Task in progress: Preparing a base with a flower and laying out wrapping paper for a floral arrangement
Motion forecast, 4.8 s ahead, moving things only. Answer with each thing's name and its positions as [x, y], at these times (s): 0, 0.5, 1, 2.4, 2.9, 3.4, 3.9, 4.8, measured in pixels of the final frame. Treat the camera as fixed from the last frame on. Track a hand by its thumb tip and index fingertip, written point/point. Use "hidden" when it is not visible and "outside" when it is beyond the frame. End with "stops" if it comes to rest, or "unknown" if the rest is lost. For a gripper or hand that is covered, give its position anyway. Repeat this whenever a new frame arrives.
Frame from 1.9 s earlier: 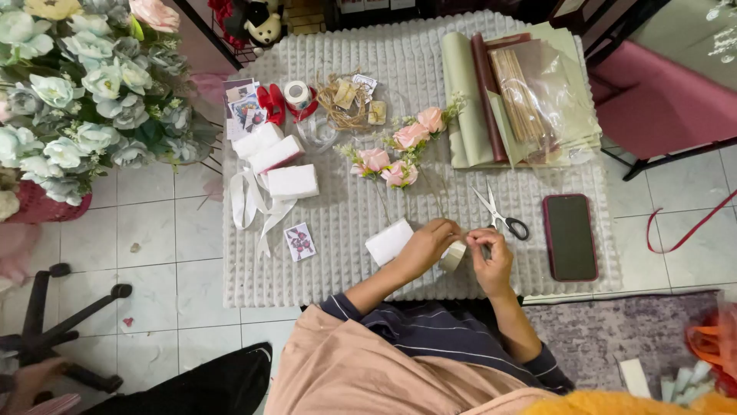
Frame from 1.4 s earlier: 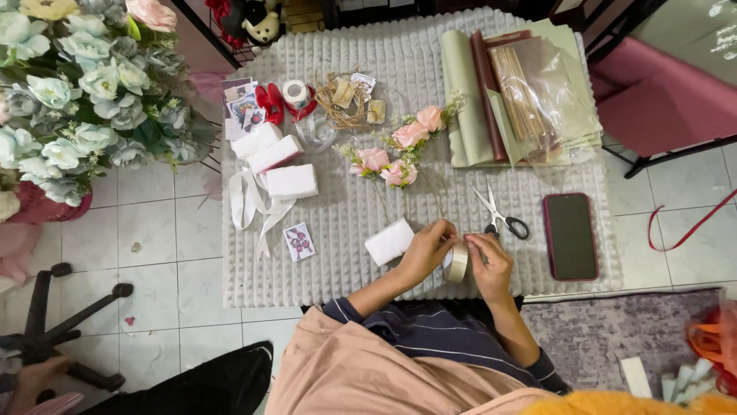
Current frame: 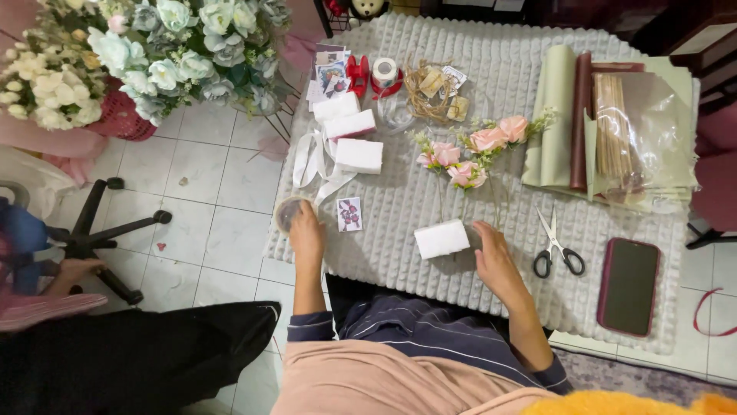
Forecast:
white foam block: [441, 239] [456, 238] [466, 225] [396, 199] [427, 203] [465, 223] [480, 208] [495, 236]
pink artificial rose stem: [440, 157] [440, 157] [440, 157] [439, 154] [492, 147] [634, 152] [698, 177] [607, 197]
left hand: [321, 226]/[305, 205] [448, 261]/[446, 222] [457, 236]/[454, 219] [391, 193]/[378, 184] [431, 213]/[418, 186] [469, 212]/[465, 200] [482, 221]/[469, 188] [490, 255]/[490, 214]
right hand: [477, 251]/[474, 224] [479, 245]/[483, 224] [487, 244]/[495, 218] [433, 211]/[441, 206] [475, 192]/[475, 191] [545, 185]/[548, 186] [586, 203]/[588, 201] [542, 216]/[536, 214]

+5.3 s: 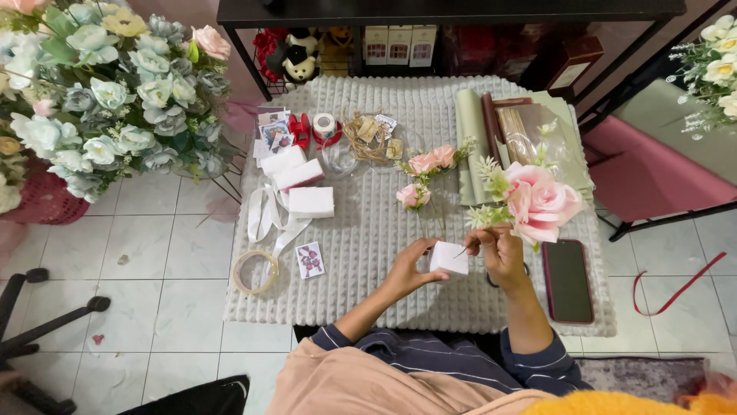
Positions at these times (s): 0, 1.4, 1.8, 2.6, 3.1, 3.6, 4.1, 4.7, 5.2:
white foam block: [449, 259] [452, 260] [453, 260] [444, 255] [452, 256] [451, 244] [447, 247] [447, 245] [441, 257]
pink artificial rose stem: [533, 206] [514, 184] [508, 172] [489, 189] [475, 178] [487, 201] [467, 223] [472, 212] [471, 243]
left hand: [449, 279]/[442, 242] [453, 271]/[444, 238] [455, 271]/[446, 236] [448, 242]/[445, 226] [454, 243]/[443, 231] [455, 254]/[440, 224] stops
right hand: [481, 233]/[474, 233] [464, 236]/[461, 231] [470, 224]/[469, 225] [460, 222]/[459, 218] [460, 207]/[462, 206] [464, 225]/[472, 202] [459, 236]/[466, 234] [462, 232]/[468, 217] [461, 240]/[469, 242]

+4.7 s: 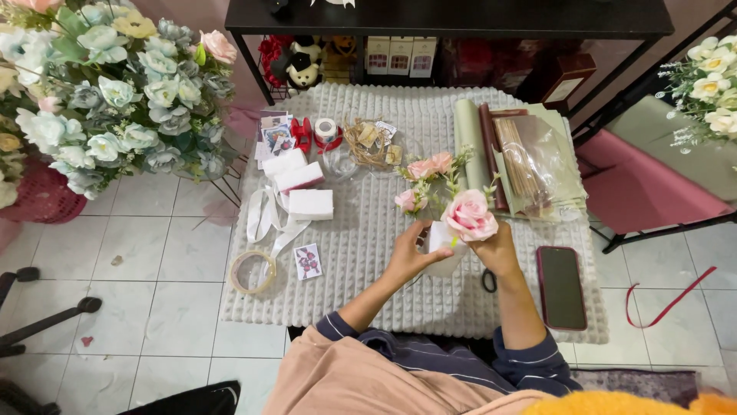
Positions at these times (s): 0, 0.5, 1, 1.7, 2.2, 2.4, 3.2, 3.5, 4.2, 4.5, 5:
white foam block: [443, 248] [438, 260] [445, 258] [443, 258] [445, 253] [443, 251] [441, 266] [430, 229] [425, 219] [422, 213] [425, 209]
pink artificial rose stem: [469, 217] [467, 245] [458, 228] [456, 231] [454, 205] [457, 210] [463, 236] [418, 184] [386, 190] [377, 189] [374, 189]
left hand: [451, 254]/[434, 224] [449, 258]/[438, 228] [452, 257]/[437, 227] [452, 256]/[435, 229] [448, 244]/[434, 225] [451, 248]/[431, 225] [445, 257]/[432, 238] [427, 217]/[410, 209] [412, 206]/[399, 194] [408, 202]/[395, 190] [408, 200]/[395, 186]
right hand: [458, 236]/[465, 222] [457, 243]/[466, 245] [461, 240]/[467, 225] [452, 241]/[453, 228] [457, 226]/[458, 216] [453, 233]/[454, 219] [461, 241]/[465, 236] [456, 265]/[447, 260] [439, 272]/[434, 255] [442, 263]/[436, 248] [459, 245]/[452, 237]

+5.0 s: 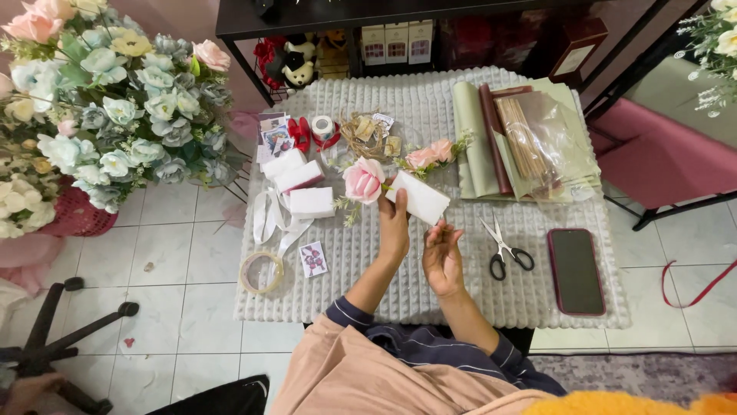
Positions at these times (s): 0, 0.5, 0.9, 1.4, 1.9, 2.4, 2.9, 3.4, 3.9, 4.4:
white foam block: [419, 198] [421, 205] [425, 211] [410, 199] [433, 236] [448, 225] [452, 235] [450, 237] [445, 247] [436, 248]
pink artificial rose stem: [366, 182] [370, 181] [381, 180] [364, 181] [445, 188] [484, 186] [470, 200] [469, 197] [476, 192] [503, 183]
left hand: [400, 191]/[388, 177] [405, 193]/[399, 179] [417, 200]/[405, 178] [410, 193]/[384, 172] [432, 231]/[415, 206] [425, 255]/[430, 258] [436, 269]/[437, 275] [428, 264]/[423, 239] [455, 257]/[438, 224] [447, 260]/[429, 226]
right hand: [458, 232]/[450, 225] [445, 231]/[439, 236] [441, 234]/[438, 237] [455, 233]/[436, 228] [443, 207]/[445, 203] [474, 202]/[472, 195] [471, 213]/[470, 212] [469, 210]/[470, 206] [469, 206]/[472, 203] [467, 187]/[470, 189]

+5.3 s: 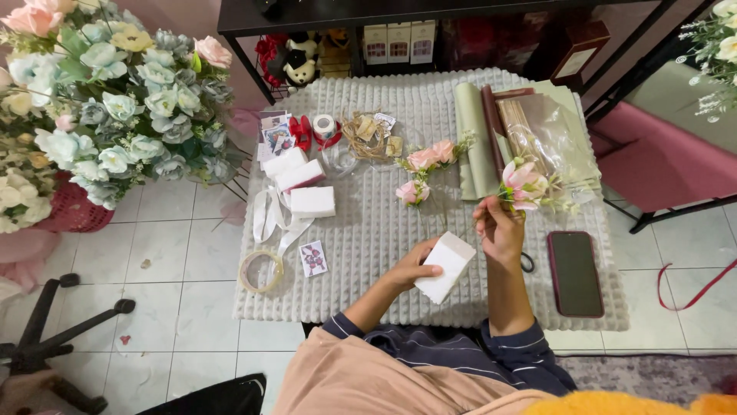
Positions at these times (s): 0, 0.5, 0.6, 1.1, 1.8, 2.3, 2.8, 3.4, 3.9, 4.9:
white foam block: [444, 267] [415, 272] [396, 267] [396, 267] [396, 267] [396, 267] [396, 267] [396, 267] [415, 250] [417, 260]
pink artificial rose stem: [521, 187] [540, 162] [524, 166] [481, 176] [485, 176] [491, 175] [516, 168] [509, 171] [558, 191] [543, 251]
left hand: [443, 271]/[457, 247] [420, 277]/[405, 244] [414, 255]/[398, 221] [448, 234]/[464, 223] [445, 234]/[461, 225] [449, 237]/[459, 230] [448, 255]/[458, 251] [437, 258]/[447, 252] [436, 276]/[424, 231] [451, 289]/[433, 251]
right hand: [493, 197]/[482, 204] [535, 184]/[524, 185] [522, 189]/[512, 188] [477, 200]/[473, 196] [471, 198]/[469, 198] [476, 198]/[474, 195] [505, 188]/[503, 187] [478, 204]/[467, 208] [518, 227]/[502, 221] [500, 265]/[479, 257]

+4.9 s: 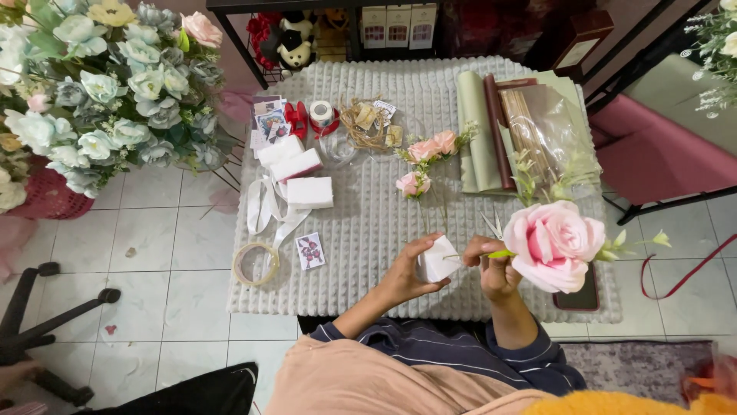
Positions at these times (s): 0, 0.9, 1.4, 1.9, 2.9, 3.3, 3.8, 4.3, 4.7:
white foam block: [439, 259] [442, 250] [445, 252] [442, 245] [441, 244] [447, 249] [442, 243] [426, 243] [424, 249]
pink artificial rose stem: [549, 244] [496, 153] [476, 136] [459, 147] [462, 160] [445, 171] [448, 184] [456, 204] [468, 224]
left hand: [452, 281]/[436, 243] [427, 238]/[434, 220] [434, 240]/[448, 234] [433, 230]/[444, 230] [437, 230]/[445, 218] [447, 242]/[447, 213] [435, 242]/[435, 210] [437, 249]/[430, 208] [441, 247]/[440, 214]
right hand: [505, 258]/[483, 250] [470, 200]/[463, 199] [463, 184]/[458, 186] [449, 192]/[447, 193] [453, 193]/[456, 188] [449, 202]/[451, 200] [445, 218]/[448, 211] [448, 244]/[480, 181] [454, 232]/[461, 180]

